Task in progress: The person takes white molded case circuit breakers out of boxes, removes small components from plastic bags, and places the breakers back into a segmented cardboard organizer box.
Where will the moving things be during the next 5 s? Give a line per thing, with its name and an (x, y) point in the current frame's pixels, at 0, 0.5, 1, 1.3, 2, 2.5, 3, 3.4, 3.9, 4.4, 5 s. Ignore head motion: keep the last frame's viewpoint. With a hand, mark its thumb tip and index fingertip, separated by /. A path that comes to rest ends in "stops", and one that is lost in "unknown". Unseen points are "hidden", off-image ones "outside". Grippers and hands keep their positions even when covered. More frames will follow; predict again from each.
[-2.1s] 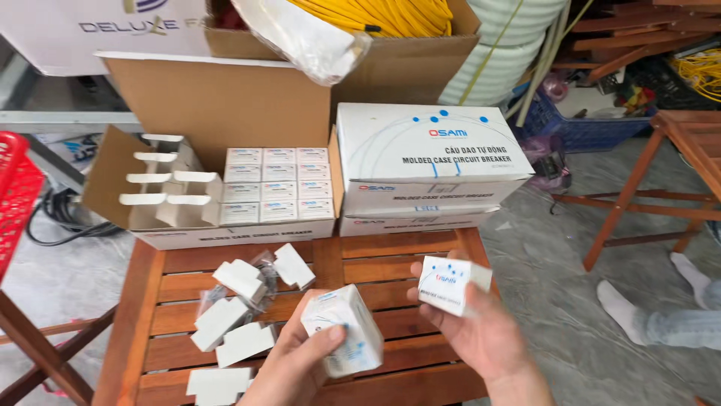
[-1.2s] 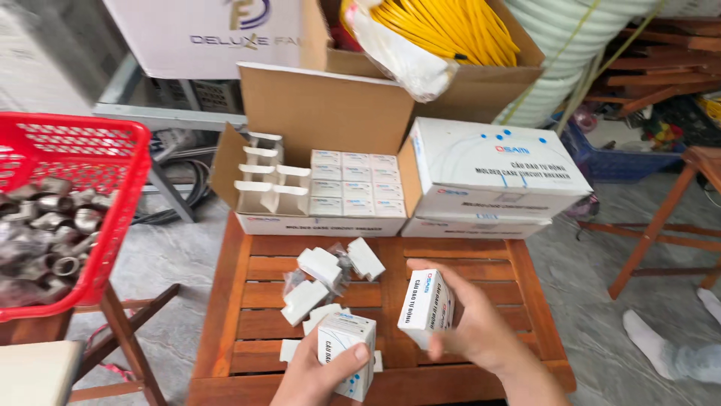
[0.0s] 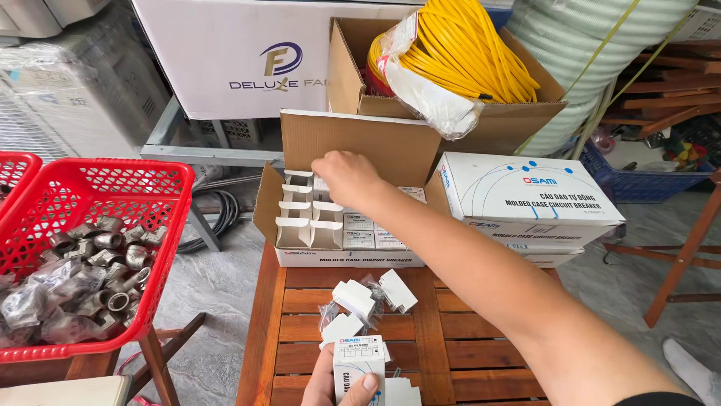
small closed white OSAMI box: (359, 368) (357, 289) (351, 171) (341, 190) (327, 195) (326, 202) (325, 208) stops
small white OSAMI box with flap: (326, 235) (326, 235) (326, 235) (326, 235) (326, 235) (326, 235) (327, 235) (337, 241) outside (516, 363) (515, 342)
small white OSAMI box with flap: (328, 213) (328, 213) (328, 213) (328, 213) (328, 213) (328, 213) (337, 212) (347, 211) (527, 375) (584, 380) (577, 328)
left hand: (374, 370)/(367, 345) (371, 303)/(330, 242) (317, 254)/(313, 253) (311, 274)/(305, 279) (316, 301)/(311, 297) (313, 307)/(308, 304) (314, 313)/(310, 315) (329, 319)/(321, 314) outside/(499, 389) (507, 370)/(483, 346) (483, 323)/(488, 312)
right hand: (344, 181)/(332, 182) (380, 290)/(343, 236) (363, 179)/(351, 154) (354, 197)/(331, 177) (336, 201)/(311, 183) (338, 227)/(319, 213) (338, 219)/(346, 224) (365, 201)/(376, 212) (524, 372)/(509, 373) (562, 377)/(542, 333) (577, 321)/(565, 318)

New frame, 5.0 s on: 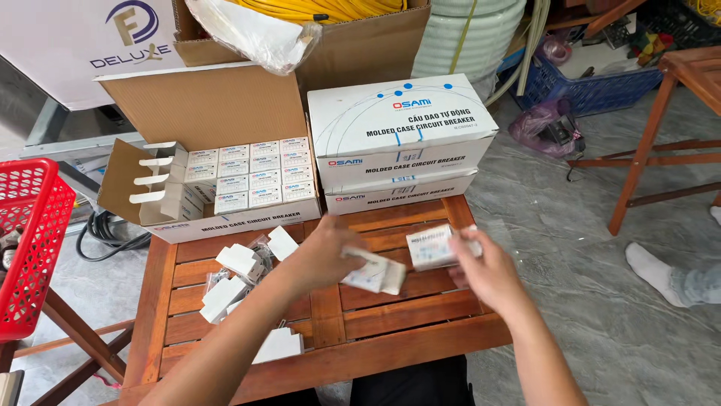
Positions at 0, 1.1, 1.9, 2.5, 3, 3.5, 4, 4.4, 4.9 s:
small white OSAMI box with flap: (372, 272) (340, 253) stops
small white OSAMI box with flap: (435, 247) (384, 243) stops
white circuit breaker: (282, 242) (292, 249) (351, 309) (350, 325) (345, 326) (347, 315) (350, 328) (351, 323) (338, 324)
left hand: (359, 260)/(369, 248) (304, 268)/(283, 235) (339, 319)/(346, 291) (348, 356)/(340, 289) (333, 328)/(349, 309) (342, 322)/(344, 278) (352, 332)/(354, 299) (351, 365)/(338, 287) (360, 359)/(338, 285)
right hand: (450, 240)/(449, 239) (390, 348)/(388, 326) (360, 324)/(352, 289) (362, 341)/(355, 297) (372, 343)/(354, 292) (353, 356)/(350, 273) (351, 346)/(347, 304) (355, 352)/(355, 289) (369, 316)/(369, 267)

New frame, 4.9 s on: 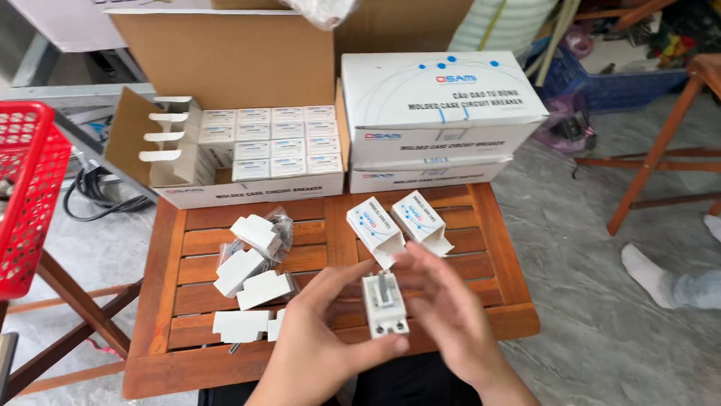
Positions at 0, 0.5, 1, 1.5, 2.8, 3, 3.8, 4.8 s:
white circuit breaker: (384, 304) (377, 297) (388, 307) (395, 297) (407, 294) (385, 311) (365, 315) (405, 335)
left hand: (406, 342)/(379, 264) (380, 300)/(380, 276) (374, 297)/(383, 283) (378, 299)/(382, 272) (388, 324)/(385, 271) (402, 337)/(388, 273) (347, 274)/(384, 279) (381, 294)/(419, 314)
right hand: (410, 298)/(408, 246) (383, 329)/(380, 272) (395, 333)/(394, 284) (400, 319)/(401, 274) (407, 322)/(412, 269) (383, 334)/(382, 288) (380, 306)/(369, 276) (414, 298)/(417, 274)

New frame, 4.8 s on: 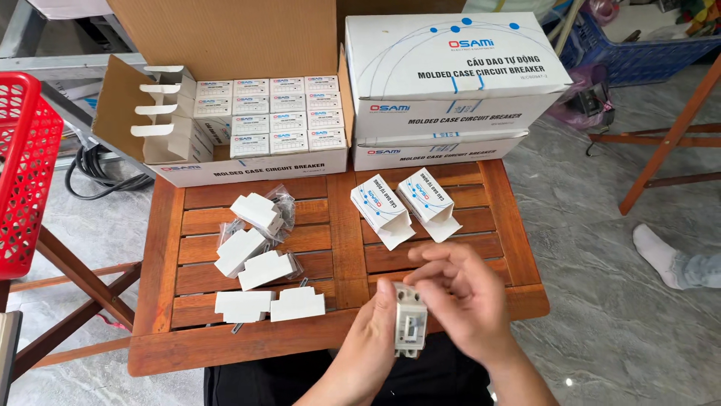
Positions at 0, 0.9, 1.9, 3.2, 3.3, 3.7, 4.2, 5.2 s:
small white OSAMI box with flap: (381, 210) (407, 224) (414, 275) (398, 256) (401, 253) stops
white circuit breaker: (410, 320) (477, 295) (454, 263) (397, 259) (401, 255) (410, 259) stops
small clear plastic bag of screws: hidden hidden hidden (223, 232) (223, 232) (220, 231) (208, 221) (377, 303)
left hand: (386, 279)/(425, 299) (368, 223)/(402, 214) (398, 292)/(409, 253) (404, 280)/(386, 241) (377, 282)/(379, 233) (230, 226)/(227, 238) (212, 219)/(214, 219) (381, 311)/(382, 307)
right hand: (420, 283)/(424, 259) (499, 297)/(470, 259) (457, 281)/(458, 255) (409, 274)/(399, 260) (408, 267)/(400, 258) (430, 261)/(431, 261) (432, 291)/(430, 291) (389, 306)/(395, 307)

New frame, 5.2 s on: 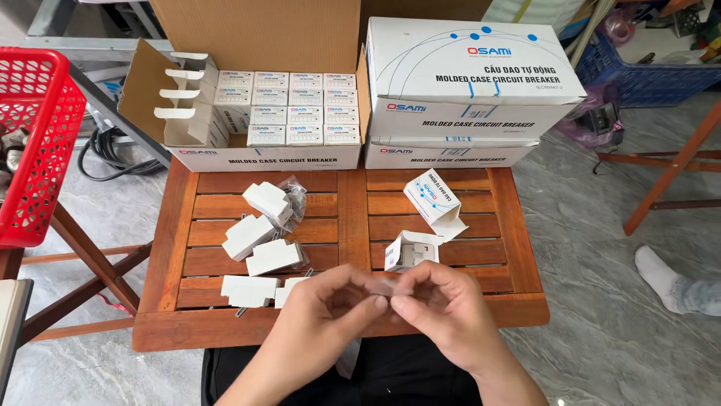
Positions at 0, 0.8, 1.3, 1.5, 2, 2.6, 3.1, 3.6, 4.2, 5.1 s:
small white OSAMI box with flap: (412, 253) (412, 253) (412, 253) (412, 253) (412, 253) (412, 253) (416, 249) (414, 252) (417, 256) (221, 104)
small clear plastic bag of screws: (383, 291) (408, 308) (404, 301) (408, 309) (418, 287) (397, 241) hidden hidden hidden hidden
left hand: (385, 301)/(387, 297) (403, 314)/(402, 312) (406, 308)/(403, 314) (401, 311)/(397, 313) (407, 283)/(412, 287) (394, 245)/(395, 240) (402, 255)/(403, 253) (400, 260)/(405, 252) (396, 259)/(413, 232) (216, 120)/(225, 93)
right hand: (392, 299)/(399, 300) (409, 309)/(404, 305) (407, 307)/(397, 294) (408, 319)/(397, 302) (425, 296)/(421, 286) (405, 249)/(406, 243) (424, 259)/(426, 224) (422, 262)/(420, 250) (424, 269)/(421, 238) (443, 273)/(440, 253)

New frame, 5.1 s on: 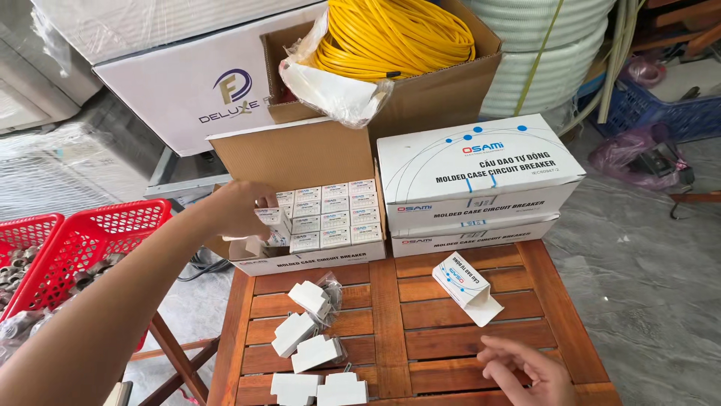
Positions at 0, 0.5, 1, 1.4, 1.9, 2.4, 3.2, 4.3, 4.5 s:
white circuit breaker: (310, 301) (310, 301) (310, 295) (317, 294) (417, 382) (400, 377) (414, 388) stops
left hand: (269, 237)/(276, 213) (280, 238)/(281, 221) (328, 308)/(305, 278) (338, 301)/(326, 277) outside/(412, 355) (403, 401)/(396, 356) (398, 397)/(407, 347) outside/(406, 374) outside/(398, 361)
right hand: (490, 360)/(483, 338) (486, 368)/(476, 350) (488, 360)/(480, 342) (480, 348)/(477, 337) outside/(417, 353) outside/(407, 354) (443, 379)/(410, 346) outside/(433, 358) outside/(422, 358)

